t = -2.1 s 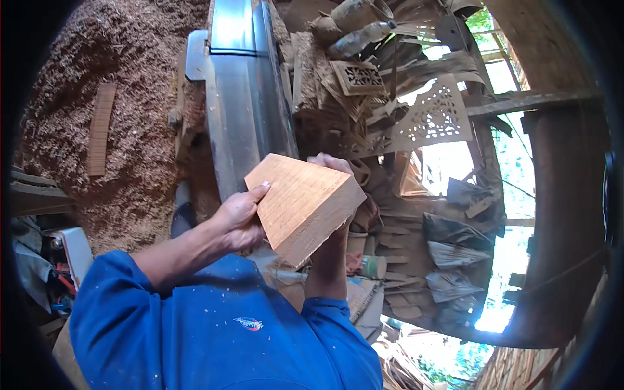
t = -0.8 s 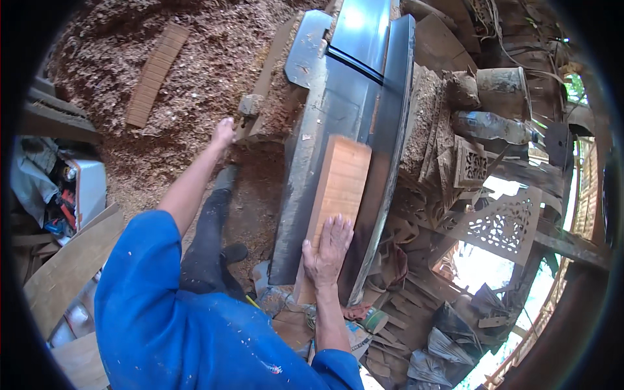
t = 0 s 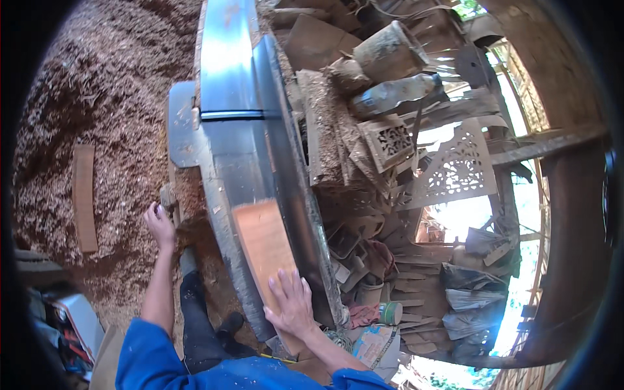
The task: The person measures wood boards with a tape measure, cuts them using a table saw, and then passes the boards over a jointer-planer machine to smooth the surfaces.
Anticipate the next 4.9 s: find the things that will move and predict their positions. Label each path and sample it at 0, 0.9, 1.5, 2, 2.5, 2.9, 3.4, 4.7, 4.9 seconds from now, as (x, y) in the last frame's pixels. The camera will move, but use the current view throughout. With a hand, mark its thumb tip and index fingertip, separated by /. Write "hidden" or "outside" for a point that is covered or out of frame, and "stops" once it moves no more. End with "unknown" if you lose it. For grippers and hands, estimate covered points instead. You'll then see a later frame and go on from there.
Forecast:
thick wooden board: (272, 266) (267, 273) (242, 312) (92, 329) (58, 308) (57, 289) (57, 250) (58, 253) (105, 268)
clear plastic bottle of oil: (395, 95) (406, 98) (279, 256) (288, 275) (250, 175) (246, 138) (365, 108) (388, 86) (388, 86)
left hand: (148, 208)/(147, 204) (245, 250)/(233, 222) (180, 292)/(184, 281) unknown
right hand: (263, 302)/(268, 269) (401, 105)/(408, 96) (280, 235)/(267, 219) (281, 269)/(277, 250) (242, 142)/(243, 135) (236, 102)/(248, 93) (381, 98)/(392, 93) (358, 99)/(388, 102) (186, 326)/(188, 261)

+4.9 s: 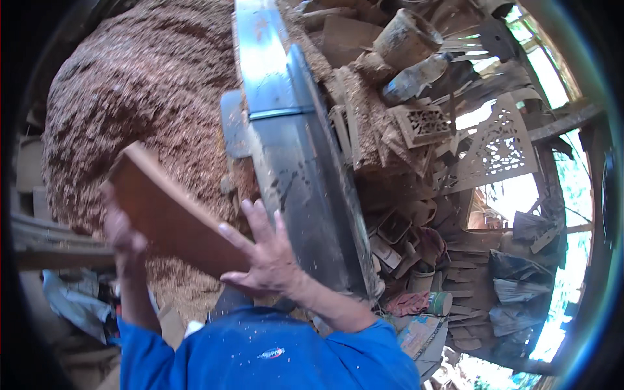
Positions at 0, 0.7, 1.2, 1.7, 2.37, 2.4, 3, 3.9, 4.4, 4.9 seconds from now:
thick wooden board: (180, 222) (314, 233) (300, 204) (301, 189) (301, 164) (300, 164) (293, 142) (285, 113) (283, 104) (282, 94)
left hand: (105, 191)/(127, 176) (214, 208)/(220, 210) (222, 198)/(224, 201) (269, 225)/(264, 220) (268, 226)/(267, 220) (268, 226)/(267, 221) (269, 227)/(266, 222) (272, 229)/(267, 225) stops
right hand: (235, 263)/(242, 209) (300, 260)/(308, 235) (293, 236)/(302, 205) (291, 213)/(302, 183) (287, 179)/(298, 152) (286, 178)/(297, 151) unknown

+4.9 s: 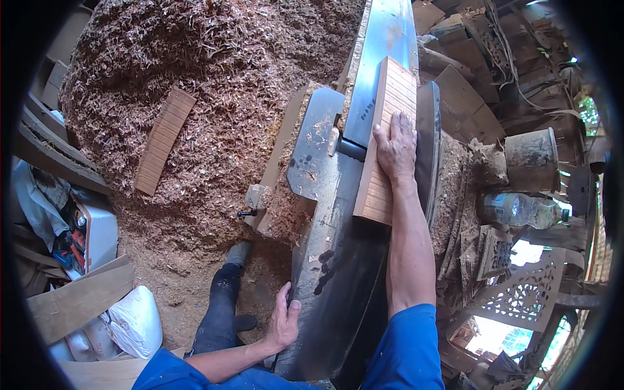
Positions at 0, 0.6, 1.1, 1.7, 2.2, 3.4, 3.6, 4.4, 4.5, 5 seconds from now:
thick wooden board: (391, 138) (394, 125) (394, 117) (395, 108) (396, 106) (401, 72) (441, 105) (357, 368) (359, 365) (345, 360)
left hand: (296, 303)/(287, 284) (295, 305)/(285, 287) (295, 307)/(284, 288) (295, 309)/(283, 289) (296, 310)/(283, 290) (304, 311)/(290, 289) (301, 306)/(287, 287) (296, 278)/(292, 265) stops
right hand: (376, 128)/(398, 114) (378, 112)/(399, 100) unknown

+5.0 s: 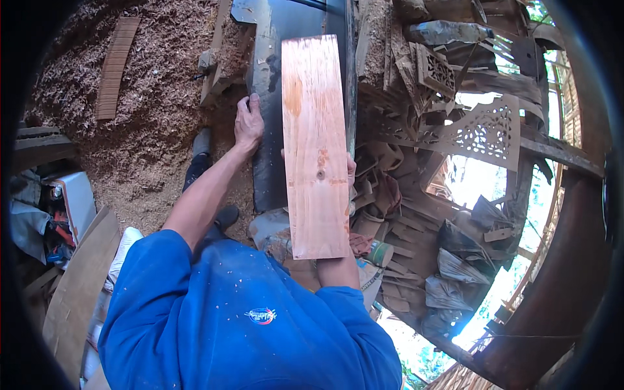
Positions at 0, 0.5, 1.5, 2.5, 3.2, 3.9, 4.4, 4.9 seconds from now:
thick wooden board: (316, 149) (382, 214) (304, 144) (306, 67) (305, 62) (300, 56) (305, 48) (304, 45)
left hand: (255, 96)/(247, 100) (320, 183)/(335, 166) (317, 141)/(315, 112) (324, 54)/(320, 32) (324, 47)/(319, 26) (323, 39)/(319, 19) (326, 36)/(321, 17) (327, 31)/(321, 13)
right hand: (348, 154)/(312, 133) (401, 199)/(358, 177) (280, 222)/(295, 199) (283, 105)/(310, 83) (284, 98)/(310, 76) unknown

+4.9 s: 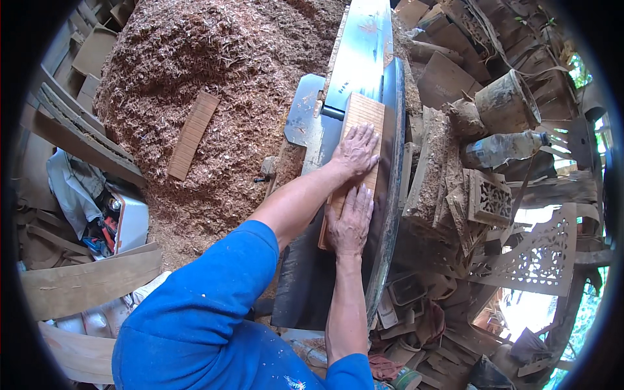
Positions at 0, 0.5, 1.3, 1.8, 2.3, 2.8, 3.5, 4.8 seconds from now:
thick wooden board: (356, 170) (356, 163) (356, 155) (358, 149) (358, 139) (360, 133) (361, 124) (364, 108)
left hand: (379, 157)/(376, 134) (379, 150)/(376, 129) (378, 139)/(375, 119) (380, 131)/(376, 112) (380, 122)/(377, 104) (381, 116)/(378, 98) (383, 106)/(378, 89) (384, 91)/(380, 76)

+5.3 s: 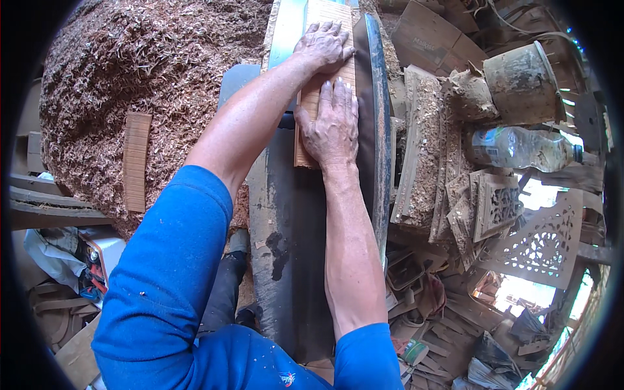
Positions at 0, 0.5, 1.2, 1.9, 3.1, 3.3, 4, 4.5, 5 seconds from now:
thick wooden board: (326, 76) (328, 65) (323, 52) (325, 40) (306, 226) (345, 330) (345, 322) (350, 248) (353, 237)
left hand: (353, 49)/(344, 31) (353, 38)/(344, 22) (351, 30)/(343, 15) (342, 14)/outside (333, 311)/(305, 199) (323, 363)/(325, 315) (360, 350)/(340, 318) (373, 261)/(348, 216) (379, 243)/(351, 192)
right hand: (299, 106)/(330, 82) (300, 90)/(331, 67) (299, 77)/(330, 55) (303, 70)/(332, 50) (314, 332)/(352, 276) (329, 377)/(361, 342) (341, 360)/(360, 355) (347, 287)/(376, 269) (348, 273)/(382, 250)

